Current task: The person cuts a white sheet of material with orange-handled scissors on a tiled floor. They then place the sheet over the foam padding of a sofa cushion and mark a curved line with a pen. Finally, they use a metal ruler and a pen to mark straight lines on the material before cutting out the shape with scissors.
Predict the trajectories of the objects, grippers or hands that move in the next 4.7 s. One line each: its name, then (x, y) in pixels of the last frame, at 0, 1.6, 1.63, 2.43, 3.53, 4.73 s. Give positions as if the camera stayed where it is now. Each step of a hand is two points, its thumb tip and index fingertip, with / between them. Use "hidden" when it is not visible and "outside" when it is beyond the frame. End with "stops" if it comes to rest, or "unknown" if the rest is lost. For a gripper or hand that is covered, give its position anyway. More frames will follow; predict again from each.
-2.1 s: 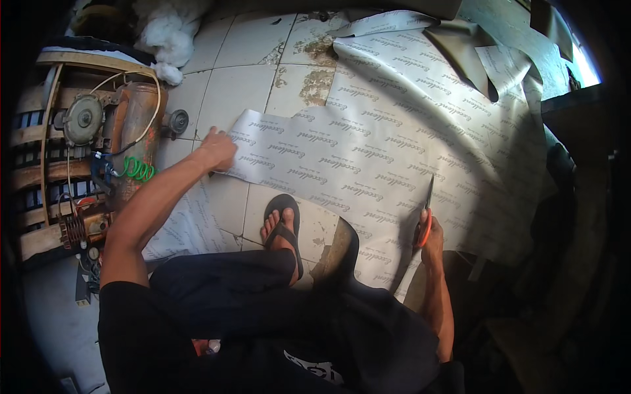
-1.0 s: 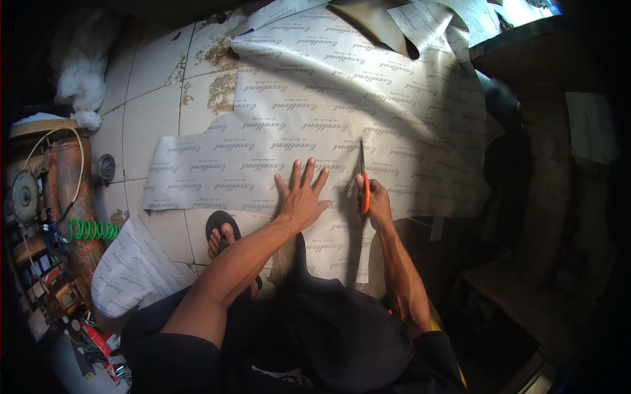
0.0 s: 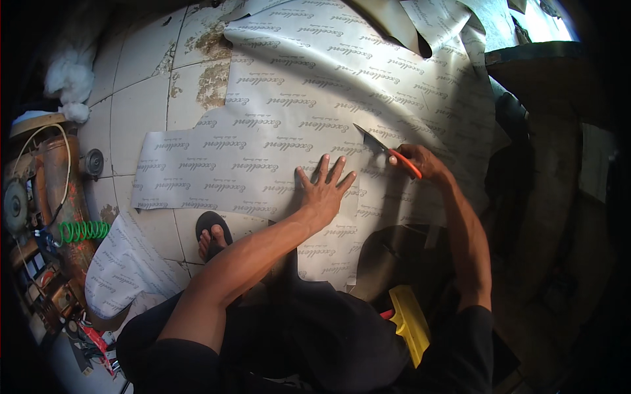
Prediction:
orange-handled scissors: (391, 153) (380, 134) (380, 133) (354, 132) (304, 129) (240, 131)
left hand: (327, 196)/(353, 173) (322, 201)/(347, 176) (323, 201)/(348, 177) (334, 201)/(353, 176) (342, 200)/(356, 176) (344, 198)/(358, 174)
right hand: (389, 160)/(395, 162) (387, 147)/(388, 136) (387, 147)/(386, 136) (364, 148)/(370, 137) (319, 144)/(322, 133) (257, 142)/(271, 130)

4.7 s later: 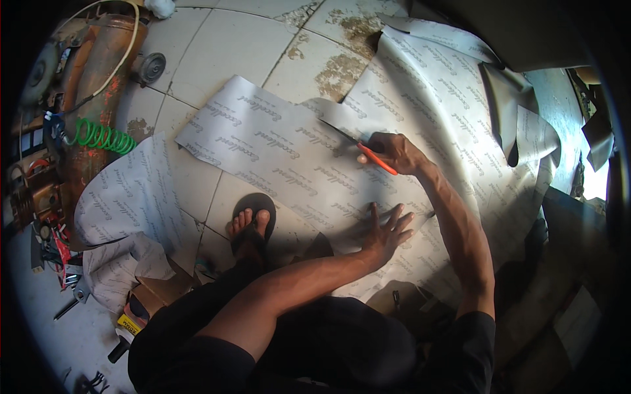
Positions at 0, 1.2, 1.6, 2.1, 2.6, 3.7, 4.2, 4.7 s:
orange-handled scissors: (362, 148) (397, 193) (430, 311) (420, 350) (420, 350) (420, 350) (420, 350) hidden
long white printed strip of material: (306, 169) (306, 169) (306, 169) (306, 169) (330, 155) (337, 182) (546, 302) hidden
large white printed sheet: (458, 148) (458, 148) (475, 168) (547, 94) hidden hidden hidden hidden
black pen: hidden hidden hidden hidden (424, 218) (484, 265) hidden hidden
left hand: (391, 243)/(412, 230) (402, 223)/(411, 206) (438, 119)/(459, 107) unknown
right hand: (361, 162)/(373, 154) (374, 192)/(396, 173) (416, 299)/(415, 302) (419, 276)/(433, 276) (413, 214)/(425, 211) (456, 282)/(476, 267) unknown

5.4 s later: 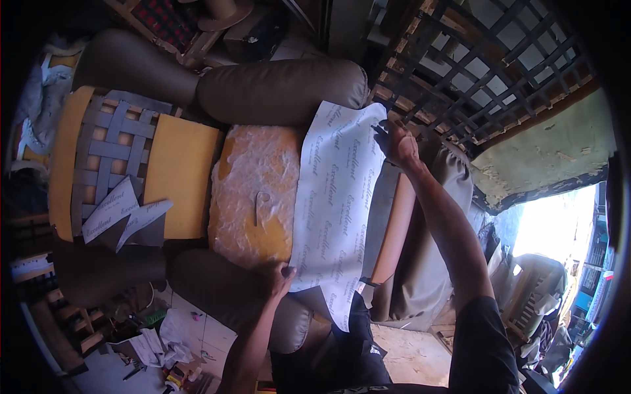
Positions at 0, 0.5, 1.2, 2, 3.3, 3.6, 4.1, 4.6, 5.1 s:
long white printed strip of material: (333, 205) (357, 199) (334, 205) (339, 211) (335, 210) (335, 210) (336, 207) (350, 211) (348, 216)
black pen: (381, 129) (410, 113) (384, 105) (346, 182) (396, 175) (397, 178) (398, 178) (405, 178) hidden
left hand: (295, 268)/(289, 266) (308, 265)/(300, 264) (283, 269)/(280, 270) (301, 270)/(288, 261) (288, 272)/(283, 271) (289, 279)/(285, 277) (293, 281)/(288, 279) (303, 280)/(297, 280) (307, 280)/(299, 278)
right hand: (376, 135)/(379, 122) (403, 117)/(406, 111) (377, 107)/(385, 105) (354, 179)/(343, 168) (379, 175)/(384, 172) (381, 178)/(385, 175) (381, 179)/(385, 182) (388, 182)/(393, 184) (342, 169)/(337, 151)

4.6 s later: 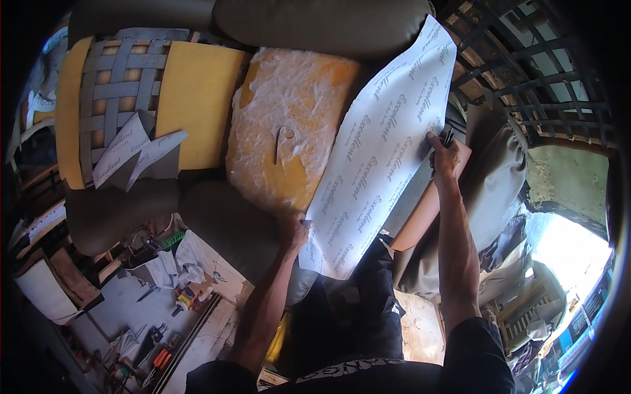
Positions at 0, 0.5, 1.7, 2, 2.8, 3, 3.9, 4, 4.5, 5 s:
long white printed strip of material: (377, 156) (372, 162) (377, 178) (356, 170) (368, 164) (371, 162) (377, 141) (375, 146) (363, 158) (367, 157)
left hand: (311, 223)/(305, 221) (316, 223)/(308, 220) (386, 134)/(380, 113) (340, 248)/(347, 223) (332, 271)/(330, 265) (337, 272)/(333, 268) (375, 186)/(375, 157) (374, 196)/(372, 170) (328, 273)/(337, 273) (325, 287)/(330, 281)
right hand: (427, 136)/(432, 139) (374, 109)/(371, 86) (389, 92)/(387, 72) (377, 91)/(376, 73) (377, 98)/(381, 78) (381, 96)/(387, 76) (422, 57)/(424, 52) (423, 56)/(427, 49) (423, 54)/(426, 42) (428, 52)/(432, 38)

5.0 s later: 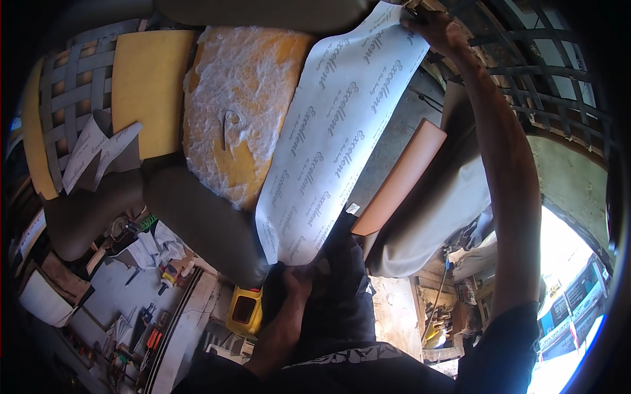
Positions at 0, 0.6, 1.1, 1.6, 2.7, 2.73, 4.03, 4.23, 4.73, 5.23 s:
long white printed strip of material: (330, 138) (333, 139) (337, 134) (346, 146) (346, 145) stops
black pen: hidden hidden hidden hidden (409, 81) (409, 80) (368, 68) (368, 68) (380, 63) (428, 33)
left hand: (293, 265)/(299, 259) (292, 258)/(295, 255) (348, 205)/(341, 208) (376, 78)/(368, 47) (366, 81)/(355, 50) (364, 80)/(354, 49) (365, 80)/(346, 46) (365, 79)/(341, 46) (357, 77)/(343, 50) (355, 77)/(344, 52)
right hand: (407, 24)/(416, 8) (398, 24)/(405, 18) (406, 26)/(416, 23) (403, 26)/(414, 23) (409, 53)/(394, 66) (412, 51)/(396, 64) (351, 65)/(353, 49) (350, 66)/(348, 49) (365, 61)/(364, 45) (407, 32)/(409, 25)

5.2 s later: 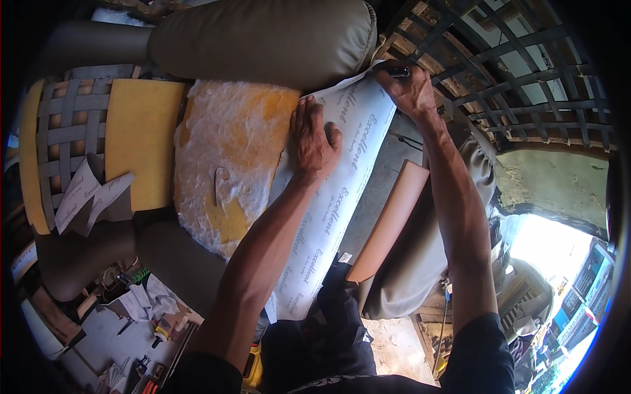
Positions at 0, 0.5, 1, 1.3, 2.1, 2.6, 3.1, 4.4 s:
long white printed strip of material: (328, 191) (327, 190) (322, 190) (320, 188) (311, 185) stops
black pen: (396, 72) (405, 75) (429, 96) (430, 116) (423, 107) (415, 120) (404, 134) (369, 236)
left hand: (332, 127)/(319, 102) (331, 127)/(321, 102) (329, 126)/(319, 103) (352, 127)/(352, 100) unknown
right hand: (377, 75)/(378, 67) (396, 72)/(393, 66) (423, 85)/(423, 78) (426, 99)/(418, 94) (417, 91)/(405, 86) (409, 109)/(398, 105) (398, 125)/(387, 124) (360, 236)/(351, 230)

